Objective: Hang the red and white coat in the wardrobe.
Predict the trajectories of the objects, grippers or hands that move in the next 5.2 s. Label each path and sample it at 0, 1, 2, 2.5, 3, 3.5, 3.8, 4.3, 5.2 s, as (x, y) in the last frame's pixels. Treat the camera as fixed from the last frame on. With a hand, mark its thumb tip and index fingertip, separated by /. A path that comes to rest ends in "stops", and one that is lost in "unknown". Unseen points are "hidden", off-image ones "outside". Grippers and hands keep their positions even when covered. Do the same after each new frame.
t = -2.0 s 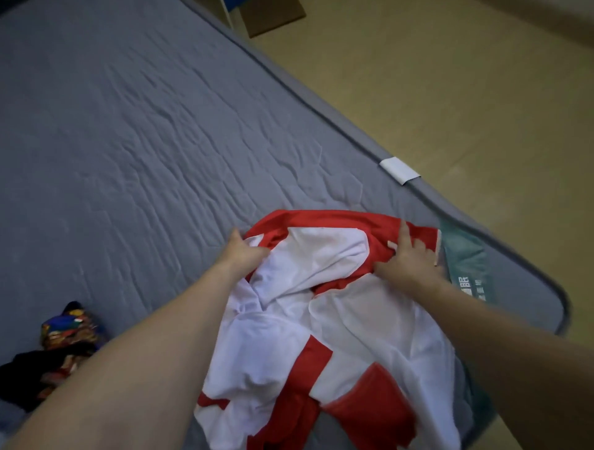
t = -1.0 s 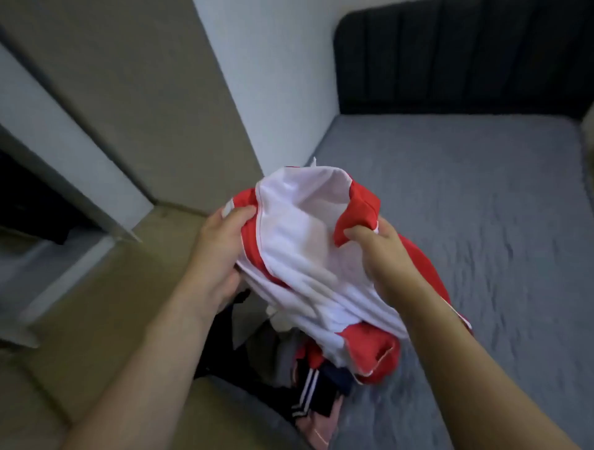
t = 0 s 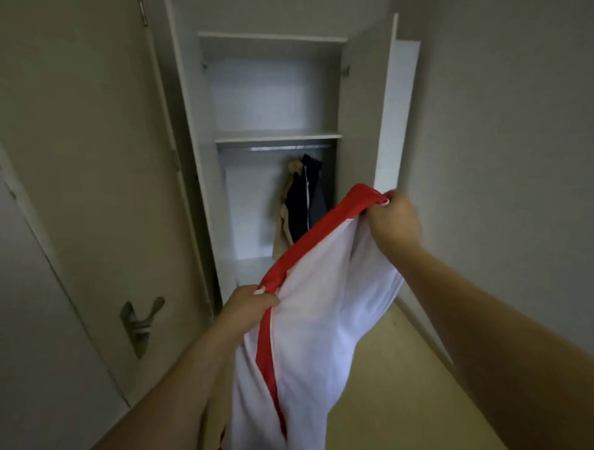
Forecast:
red and white jacket: (306, 320) (281, 184) (256, 169) (261, 175) (275, 188) (276, 180) (273, 177) (276, 169) (300, 164)
white wire hanger: hidden hidden hidden (243, 165) (254, 155) (265, 143) (261, 144) (266, 144) (283, 128)
left hand: (281, 304)/(283, 298) (269, 191)/(271, 194) (226, 171)/(225, 173) (236, 167)/(236, 169) (249, 165)/(249, 167) (257, 156)/(257, 155) (252, 152)/(253, 156) (259, 153)/(259, 159) (288, 184)/(284, 191)
right hand: (375, 203)/(375, 205) (281, 149)/(281, 151) (255, 156)/(254, 157) (257, 153)/(257, 157) (268, 163)/(269, 165) (273, 146)/(274, 146) (270, 144)/(270, 141) (269, 139)/(269, 144) (283, 122)/(293, 129)

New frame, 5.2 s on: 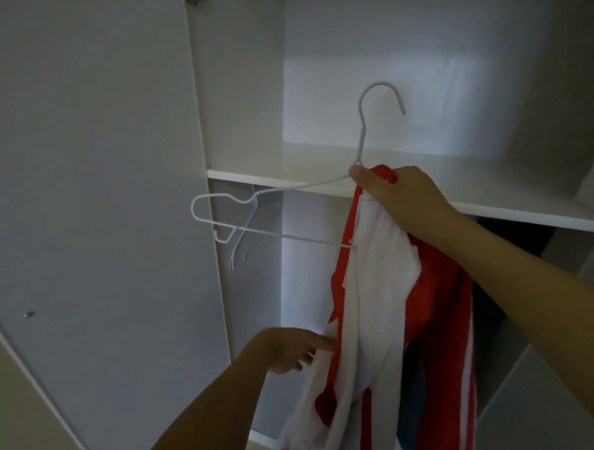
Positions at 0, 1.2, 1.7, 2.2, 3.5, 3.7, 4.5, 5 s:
red and white jacket: (390, 320) (343, 293) (343, 285) (341, 289) (345, 341) (345, 334) (335, 333) (335, 336)
white wire hanger: (353, 186) (354, 173) (375, 158) (372, 158) (380, 235) (371, 233) (388, 249) (375, 251)
left hand: (336, 349)/(330, 346) (335, 190)/(317, 208) (331, 166)/(332, 151) (376, 291)/(338, 252) (343, 237)/(343, 240) (341, 239)/(338, 240) (314, 284)/(317, 289) (315, 286)/(327, 273)
right hand: (354, 165)/(395, 196) (354, 232)/(366, 190) (363, 193)/(371, 176) (357, 174)/(356, 178) (338, 291)/(338, 262) (344, 269)/(350, 279) (338, 306)/(363, 244) (339, 292)/(340, 279)

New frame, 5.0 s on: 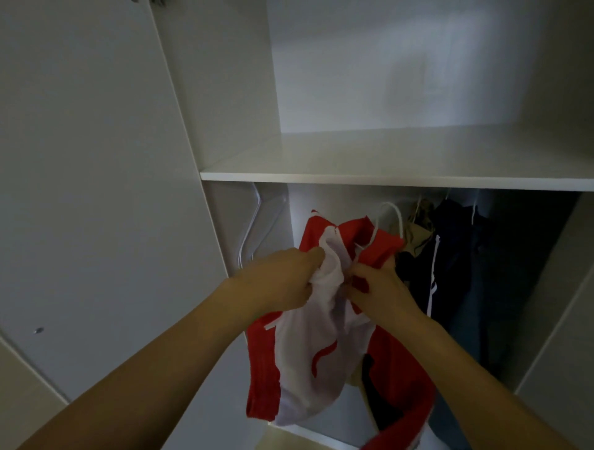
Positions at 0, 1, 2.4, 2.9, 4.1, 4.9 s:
red and white jacket: (336, 329) (335, 355) (353, 367) (357, 383) (377, 407) (391, 422)
white wire hanger: (373, 238) (363, 260) (397, 288) (426, 292) (403, 309) (411, 323)
left hand: (310, 281)/(322, 266) (299, 269)/(309, 268) (316, 280)/(326, 289) (323, 293)/(333, 294) (327, 333)/(337, 321) (352, 325)/(359, 332)
right hand: (339, 284)/(339, 270) (328, 320)/(329, 273) (362, 308)/(357, 321) (378, 313)/(383, 286) (381, 322)/(367, 332) (390, 333)/(380, 345)

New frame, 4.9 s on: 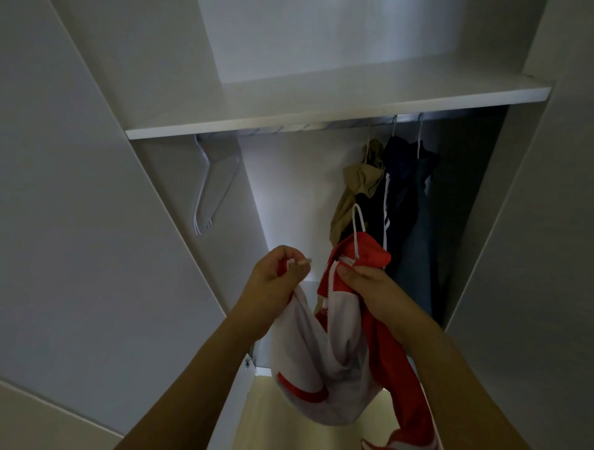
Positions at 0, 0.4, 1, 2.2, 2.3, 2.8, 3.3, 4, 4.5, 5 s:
red and white jacket: (343, 339) (345, 339) (341, 345) (337, 341) (337, 340) (342, 333) (343, 326) (338, 311) (336, 298) (337, 291)
white wire hanger: (356, 251) (351, 253) (336, 262) (334, 260) (334, 261) (339, 250) (345, 245) (340, 222) (346, 208) (363, 191)
left hand: (302, 262)/(308, 267) (306, 268)/(325, 260) (300, 270)/(308, 273) (314, 276)/(319, 279) (315, 276)/(319, 279) (313, 269)/(318, 270) (314, 272)/(323, 276) (289, 296)/(301, 282) (297, 270)/(304, 265) (310, 231)/(313, 243)
right hand: (338, 264)/(329, 276) (337, 267)/(329, 275) (326, 284)/(317, 280) (324, 289)/(314, 292) (326, 289)/(314, 292) (327, 278)/(318, 280) (328, 273)/(319, 279) (314, 241)/(306, 248) (317, 230)/(310, 235) (326, 217)/(327, 224)

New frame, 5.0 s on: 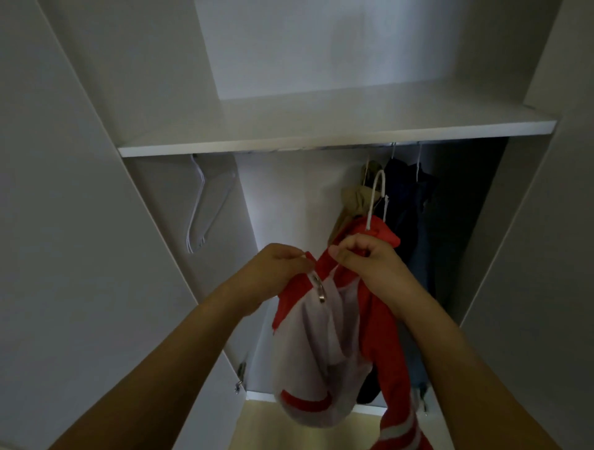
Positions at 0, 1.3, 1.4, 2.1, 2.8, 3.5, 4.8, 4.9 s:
red and white jacket: (342, 329) (346, 343) (344, 341) (317, 344) (323, 333) (323, 332) (348, 317) (361, 314)
white wire hanger: (369, 223) (350, 240) (344, 242) (335, 252) (334, 237) (333, 238) (360, 200) (385, 196)
left hand: (312, 261)/(315, 275) (306, 264)/(314, 272) (305, 262)/(316, 271) (295, 255)/(303, 264) (296, 249)/(302, 261) (298, 256)/(296, 271) (330, 273)/(321, 285) (316, 298)/(303, 314)
right hand: (330, 248)/(331, 256) (328, 275)/(330, 291) (324, 278)/(322, 291) (300, 308)/(303, 302) (301, 290)/(300, 282) (309, 277)/(308, 290) (341, 240)/(333, 249) (363, 233)/(356, 241)

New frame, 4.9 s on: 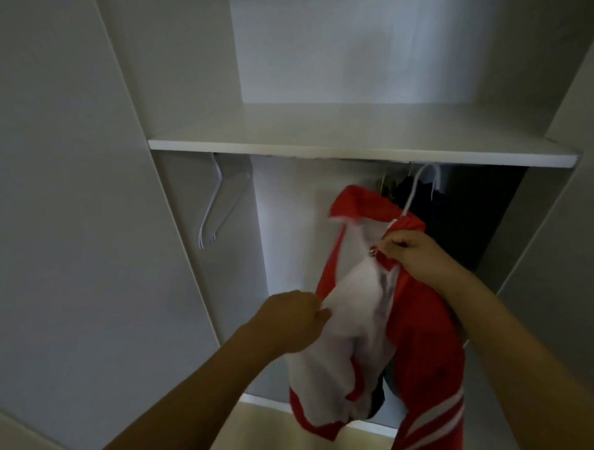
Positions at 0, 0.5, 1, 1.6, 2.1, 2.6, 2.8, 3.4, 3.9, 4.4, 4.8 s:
red and white jacket: (371, 325) (357, 330) (354, 334) (355, 325) (355, 322) (362, 330) (364, 325) (380, 334) (371, 330) (384, 337) (389, 342)
white wire hanger: (406, 212) (373, 218) (369, 221) (371, 218) (384, 224) (376, 226) (382, 221) (391, 215) (389, 212) (382, 216) (381, 220)
left hand: (328, 304)/(314, 319) (322, 306)/(312, 312) (328, 289)/(325, 304) (313, 257)/(316, 263) (320, 258)/(324, 254) (315, 276)/(322, 277) (307, 261)/(323, 261) (339, 284)/(351, 289) (358, 234)/(358, 237) (348, 252)/(346, 244) (354, 253)/(360, 269)
right hand: (380, 246)/(373, 253) (351, 260)/(347, 268) (344, 256)/(339, 264) (346, 247)/(364, 270) (346, 266)/(376, 245) (373, 264)/(380, 239) (371, 265)/(378, 227) (381, 227)/(392, 224) (366, 269)/(373, 276) (363, 275)/(379, 282) (361, 280)/(379, 286)

